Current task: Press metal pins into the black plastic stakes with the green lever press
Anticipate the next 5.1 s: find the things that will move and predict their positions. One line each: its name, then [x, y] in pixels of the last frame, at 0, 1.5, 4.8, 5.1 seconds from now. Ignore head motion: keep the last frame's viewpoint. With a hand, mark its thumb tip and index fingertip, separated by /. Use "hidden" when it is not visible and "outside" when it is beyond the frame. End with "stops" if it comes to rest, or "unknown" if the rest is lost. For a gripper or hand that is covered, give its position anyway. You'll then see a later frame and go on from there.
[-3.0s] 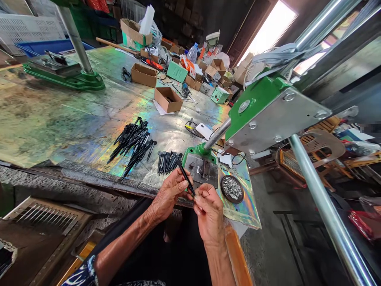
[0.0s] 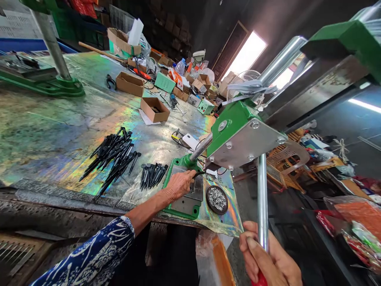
steel press lever with red grip: [263, 211] [243, 196] hidden [288, 218]
left hand: [192, 181]/[195, 178] [190, 180]/[193, 179] [132, 170]/[135, 161] [137, 170]/[133, 162]
right hand: [247, 237]/[242, 225] [226, 215]/[227, 213] unknown

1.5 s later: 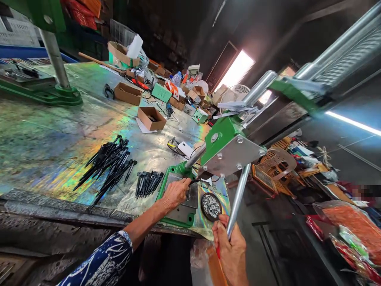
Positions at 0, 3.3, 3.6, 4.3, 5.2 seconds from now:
black plastic stake: [130, 170] [134, 168] [133, 171] [139, 192] [143, 198]
steel press lever with red grip: [237, 203] hidden [276, 223] [281, 231] [281, 231]
left hand: [187, 188]/[190, 187] [130, 178]/[133, 169] [136, 178]/[132, 170] [147, 201]/[140, 201] [155, 207]/[149, 206]

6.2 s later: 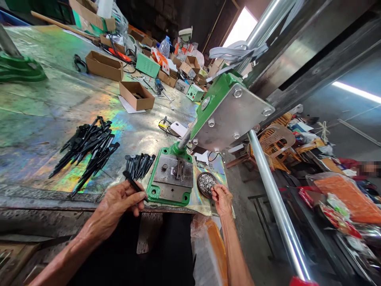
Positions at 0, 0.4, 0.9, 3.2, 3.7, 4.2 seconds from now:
black plastic stake: [135, 185] [156, 184] [155, 190] [177, 158] [180, 160] [187, 160]
small metal pin: hidden [187, 199] [171, 202] hidden hidden hidden
left hand: [148, 193]/[145, 193] [168, 189]/[164, 188] [165, 193]/[163, 192] [177, 164]/[179, 165] [178, 166]/[180, 166] [180, 168]/[183, 166]
right hand: [216, 183]/[214, 186] [190, 194]/[189, 192] [175, 202]/[174, 197] unknown

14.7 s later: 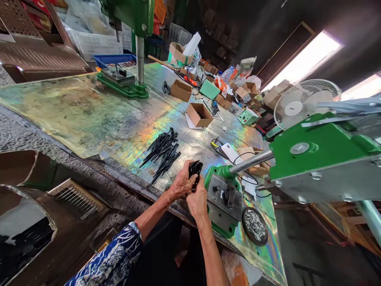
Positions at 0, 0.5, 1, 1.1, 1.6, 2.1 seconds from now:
bunch of black plastic stakes: [195, 171] [190, 180] [188, 184] [189, 185] [190, 185] [193, 184]
left hand: [194, 175]/[194, 163] [195, 186]/[194, 171] [193, 191]/[194, 177] [193, 192]/[194, 182] [194, 190]/[191, 187] [193, 193]/[195, 185]
right hand: [188, 186]/[192, 173] [185, 192]/[193, 177] [184, 193]/[193, 180] stops

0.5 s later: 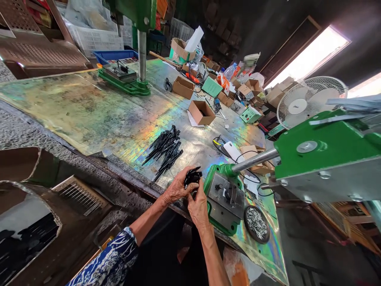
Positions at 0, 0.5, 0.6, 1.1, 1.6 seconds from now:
left hand: [198, 184]/[197, 169] [196, 188]/[197, 175] [196, 189]/[197, 180] [198, 188]/[194, 184] [196, 191]/[199, 183]

